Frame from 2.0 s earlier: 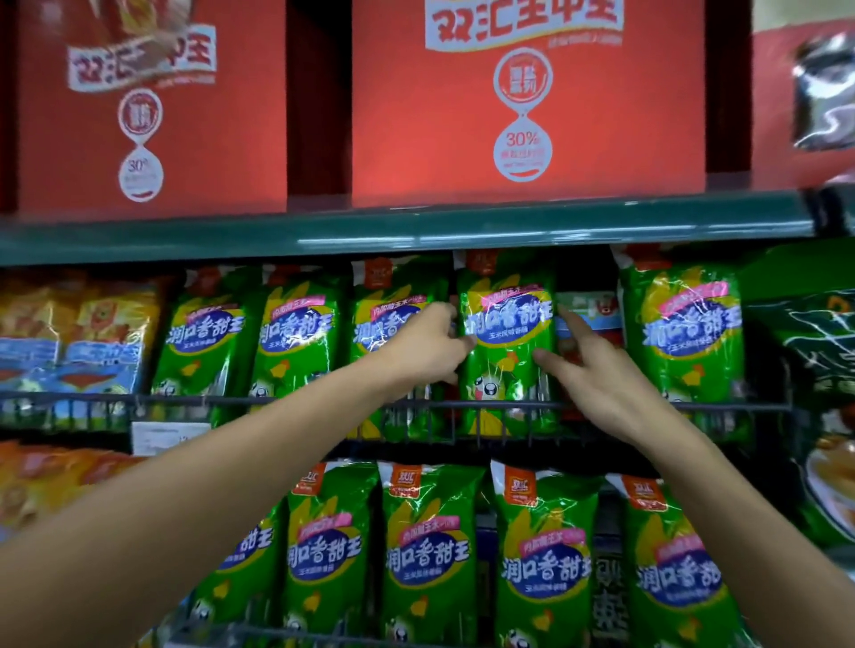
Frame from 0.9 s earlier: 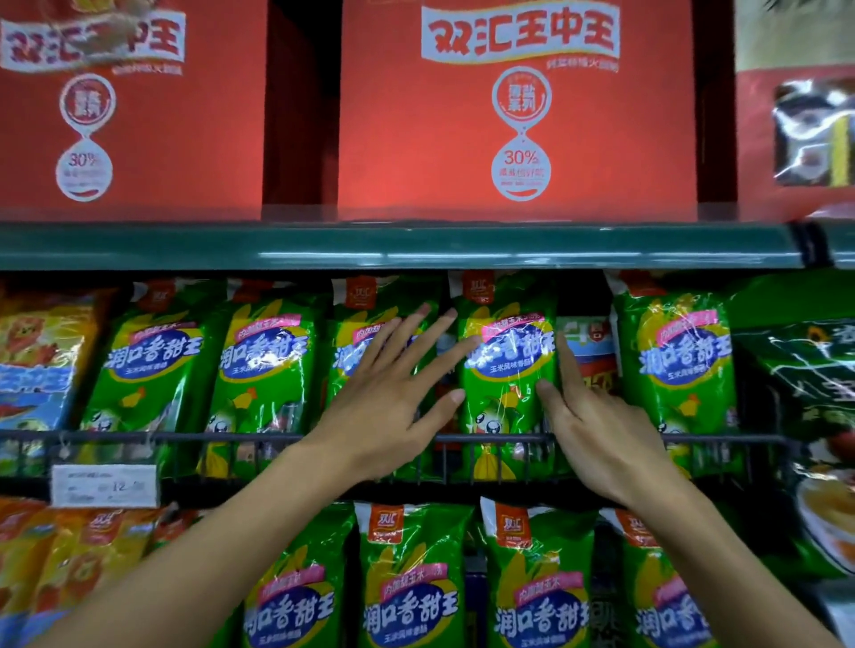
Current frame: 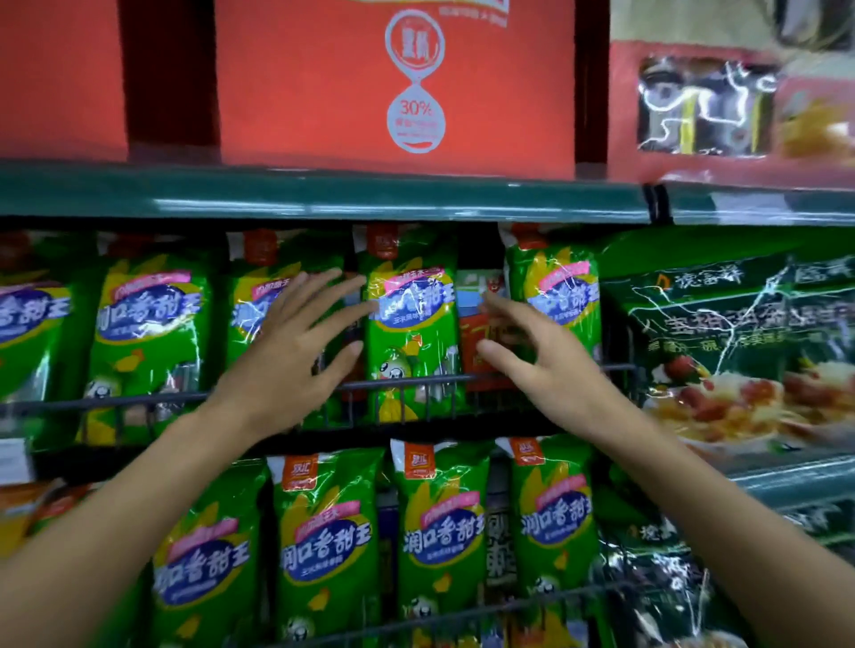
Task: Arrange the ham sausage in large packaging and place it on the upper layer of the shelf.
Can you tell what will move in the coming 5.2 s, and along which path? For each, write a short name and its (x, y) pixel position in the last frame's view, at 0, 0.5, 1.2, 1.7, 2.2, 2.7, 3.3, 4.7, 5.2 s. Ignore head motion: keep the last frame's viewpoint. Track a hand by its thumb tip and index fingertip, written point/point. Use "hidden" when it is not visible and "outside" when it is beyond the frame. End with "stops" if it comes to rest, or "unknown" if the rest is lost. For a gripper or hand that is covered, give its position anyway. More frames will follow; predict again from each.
green corn sausage pack: (558, 301) (556, 316) (534, 298) (536, 289) (538, 318) (530, 318) (545, 317) (539, 343) (539, 343)
left hand: (363, 338)/(379, 295) (542, 326)/(499, 260) (525, 303)/(473, 248) (524, 289)/(477, 237) (529, 342)/(514, 270) (539, 325)/(535, 275) (527, 368)/(537, 316) (581, 592)/(546, 516) (458, 635)/(447, 570)
right hand: (482, 342)/(485, 296) (587, 318)/(600, 270) (568, 307)/(580, 246) (567, 300)/(579, 238) (571, 338)/(577, 272) (547, 317)/(547, 268) (585, 359)/(586, 299) (594, 561)/(596, 506) (574, 611)/(578, 554)

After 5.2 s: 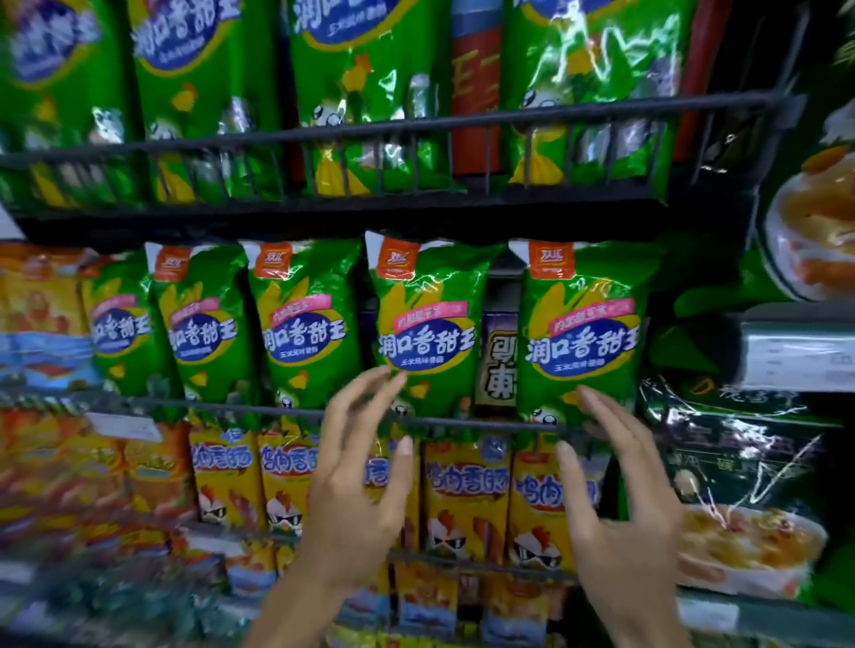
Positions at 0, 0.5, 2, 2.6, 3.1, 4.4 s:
green corn sausage pack: (427, 342) (426, 341) (444, 341) (446, 339) stops
green corn sausage pack: (307, 337) (307, 337) (307, 337) (307, 337) (303, 333) (337, 333)
left hand: (409, 436)/(406, 376) (390, 442)/(381, 360) (412, 432)/(401, 345) (421, 438)/(412, 352) (271, 424)/(250, 344) (244, 442)/(242, 369)
right hand: (557, 446)/(581, 391) (436, 394)/(479, 322) (461, 406)/(497, 347) (429, 418)/(470, 352) (297, 402)/(336, 326) (332, 399)/(360, 348)

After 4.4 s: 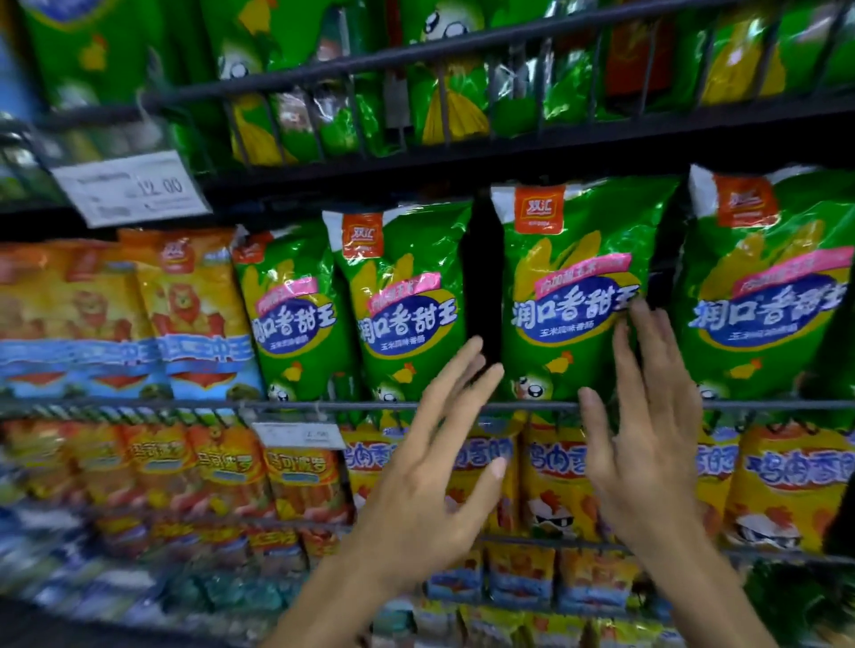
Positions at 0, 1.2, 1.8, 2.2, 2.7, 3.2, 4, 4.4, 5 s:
green corn sausage pack: (406, 315) (414, 311) (429, 314) (431, 311) (436, 318) stops
green corn sausage pack: (294, 321) (294, 321) (294, 321) (294, 321) (294, 321) (306, 315) (321, 314) (327, 319) (327, 319)
left hand: (510, 449)/(506, 359) (374, 398)/(378, 327) (378, 398)/(382, 328) (352, 392)/(357, 328) (264, 382)/(265, 328) (266, 387)/(265, 327) (257, 388)/(260, 332) (157, 382)/(155, 326) (142, 394)/(145, 332)
right hand: (588, 385)/(624, 321) (449, 349)/(480, 288) (412, 372)/(430, 303) (402, 400)/(433, 317) (303, 390)/(345, 313) (313, 358)/(344, 296) (274, 375)/(296, 300) (172, 396)/(190, 314) (162, 367)/(187, 302)

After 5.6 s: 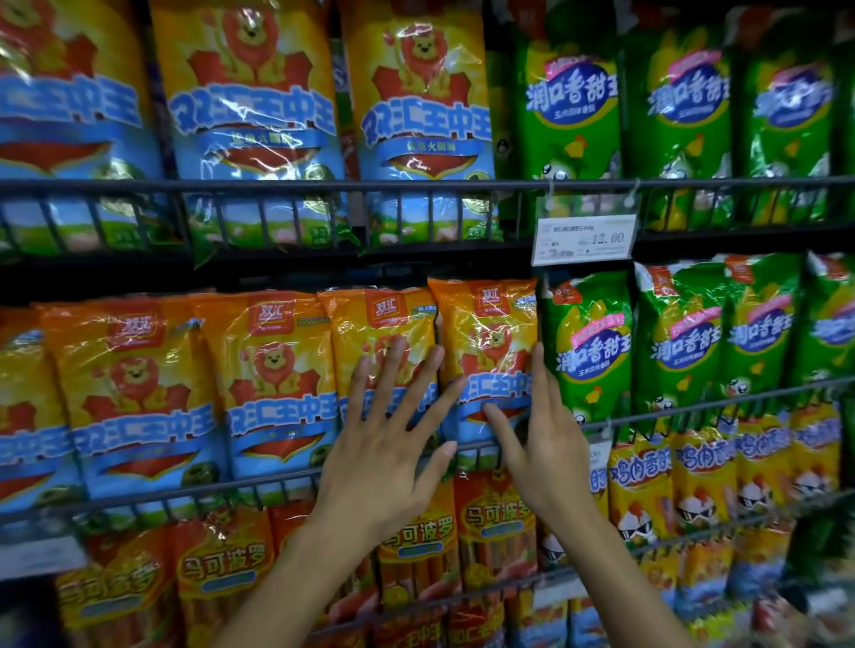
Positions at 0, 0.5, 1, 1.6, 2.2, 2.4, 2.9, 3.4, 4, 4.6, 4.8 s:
orange and blue lion sausage pack: (138, 408) (138, 408) (138, 408) (138, 408) (138, 408) (138, 408) (94, 410) (98, 410) (105, 408) (89, 407) (89, 407)
left hand: (454, 441)/(455, 372) (354, 435)/(366, 370) (340, 448)/(345, 381) (336, 448)/(323, 372) (89, 504)/(93, 430) (90, 511)/(90, 432) (65, 493)/(60, 412) (71, 441)/(60, 359) (55, 386)/(51, 319) outside outside
right hand: (484, 408)/(538, 343) (419, 428)/(437, 359) (373, 433)/(404, 356) (353, 453)/(374, 380) (216, 490)/(225, 408) (149, 484)/(189, 395) (13, 511)/(130, 390) (88, 418)/(116, 343) (72, 389)/(141, 322) outside/(0, 427) outside

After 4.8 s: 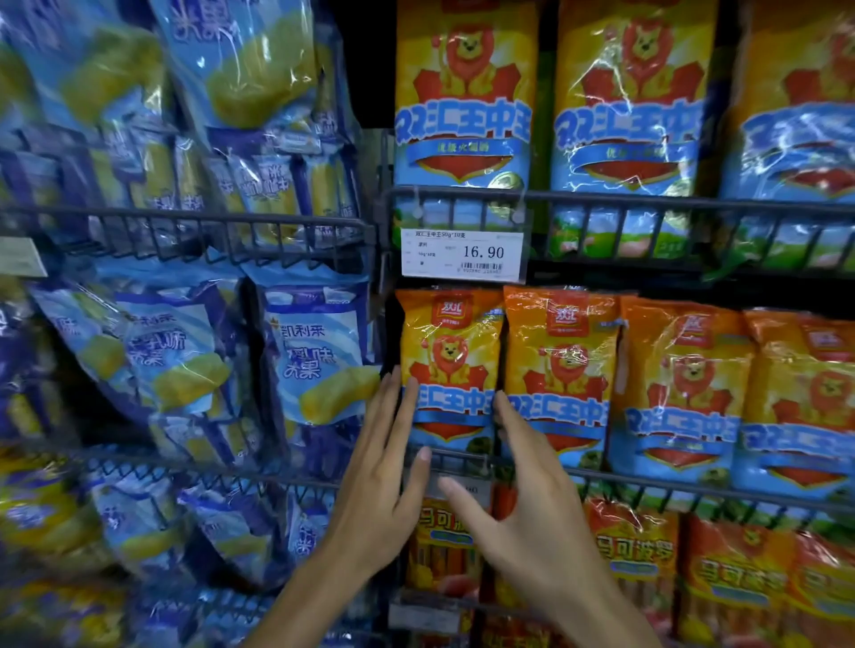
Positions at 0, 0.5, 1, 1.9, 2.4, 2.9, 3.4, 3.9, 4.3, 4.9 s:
left hand: (430, 439)/(413, 375) (499, 451)/(497, 382) (537, 390)/(527, 320) (603, 401)/(595, 326) (616, 371)/(599, 310) (630, 346)/(610, 302) (630, 434)/(640, 369) (632, 437)/(646, 380) (761, 499)/(801, 431) (734, 497)/(757, 431)
right hand: (436, 485)/(498, 382) (544, 465)/(589, 389) (576, 391)/(608, 324) (632, 368)/(639, 320) (642, 399)/(689, 334) (642, 398)/(686, 335) (654, 444)/(701, 382) (666, 482)/(716, 413) (784, 465)/outside (776, 455)/outside

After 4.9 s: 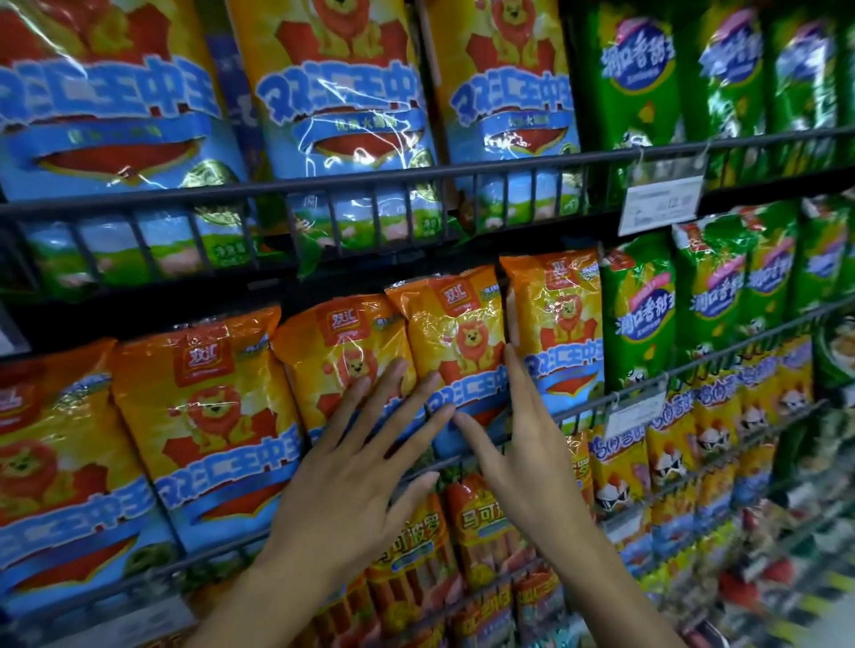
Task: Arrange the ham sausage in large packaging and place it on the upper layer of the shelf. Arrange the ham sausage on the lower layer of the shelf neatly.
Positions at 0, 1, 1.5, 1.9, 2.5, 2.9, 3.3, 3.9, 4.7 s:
left hand: (434, 472)/(439, 398) (438, 492)/(441, 413) (428, 561)/(433, 474) outside outside outside/(135, 642) outside/(134, 642) outside outside/(259, 644)
right hand: (454, 416)/(506, 343) (473, 435)/(496, 377) (488, 521)/(498, 456) outside/(446, 589) outside/(258, 644) outside/(237, 631) outside/(247, 634) outside outside/(371, 585)

